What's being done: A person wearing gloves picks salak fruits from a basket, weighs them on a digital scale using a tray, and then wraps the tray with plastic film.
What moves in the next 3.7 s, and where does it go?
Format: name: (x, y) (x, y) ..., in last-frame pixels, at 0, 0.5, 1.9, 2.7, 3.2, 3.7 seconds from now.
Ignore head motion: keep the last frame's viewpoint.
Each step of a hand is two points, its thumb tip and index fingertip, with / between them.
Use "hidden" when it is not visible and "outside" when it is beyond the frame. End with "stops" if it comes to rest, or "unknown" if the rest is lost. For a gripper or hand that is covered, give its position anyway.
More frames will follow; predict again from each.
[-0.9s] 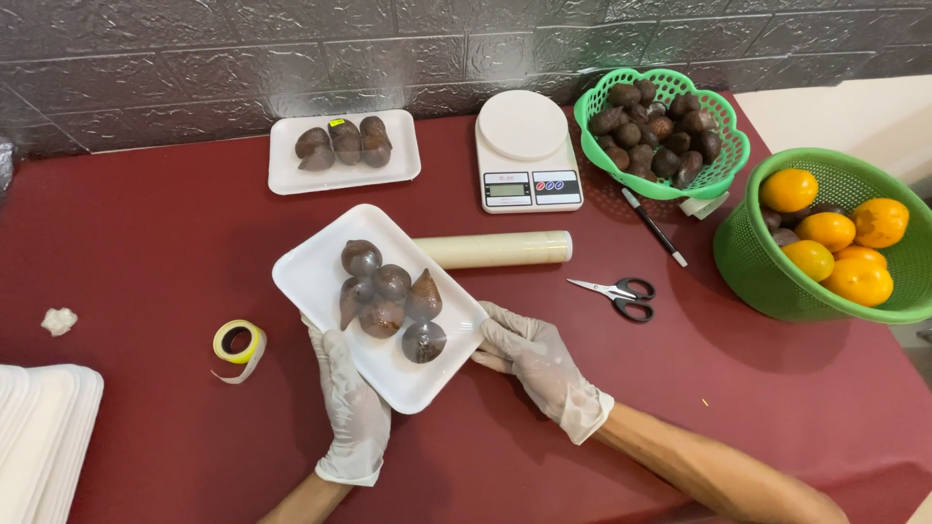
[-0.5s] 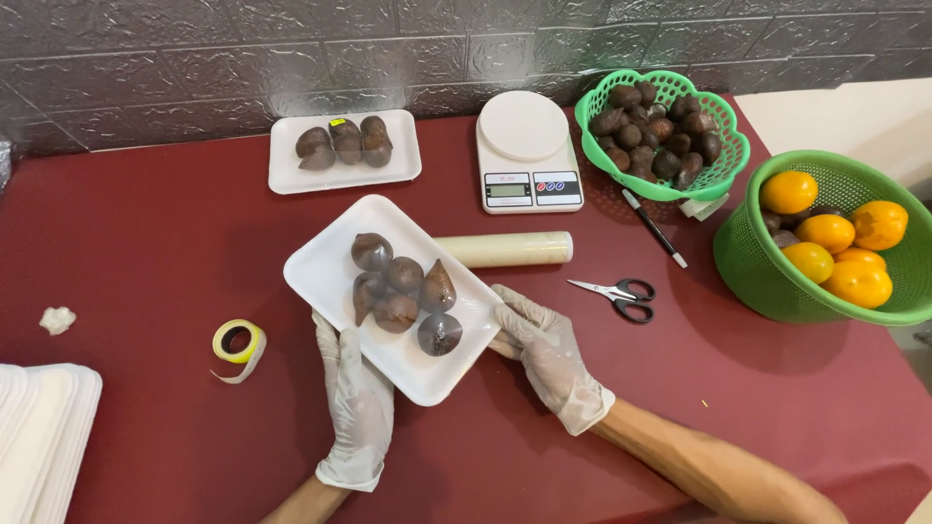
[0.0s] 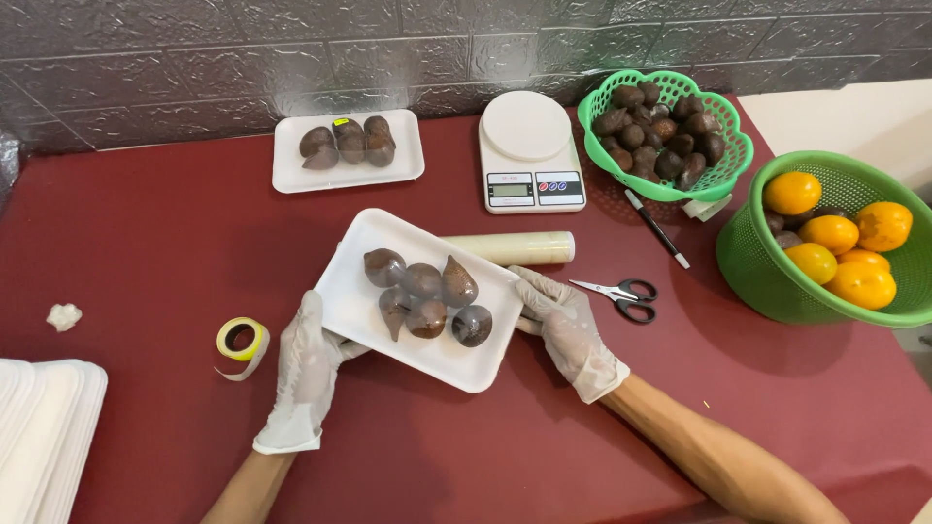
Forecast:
plastic-wrapped white tray of salak fruits: (419, 300) (432, 311) (459, 316) (460, 325) (458, 334) (452, 339)
left hand: (311, 292)/(353, 280) (330, 309)/(365, 324) (370, 319)/(404, 308) (366, 314)/(404, 316) (359, 333)/(371, 340) (363, 337)/(360, 335)
right hand: (513, 280)/(500, 265) (518, 263)/(515, 287) (545, 263)/(512, 270) (544, 266)/(512, 283) (533, 275)/(516, 273) (517, 273)/(519, 268)

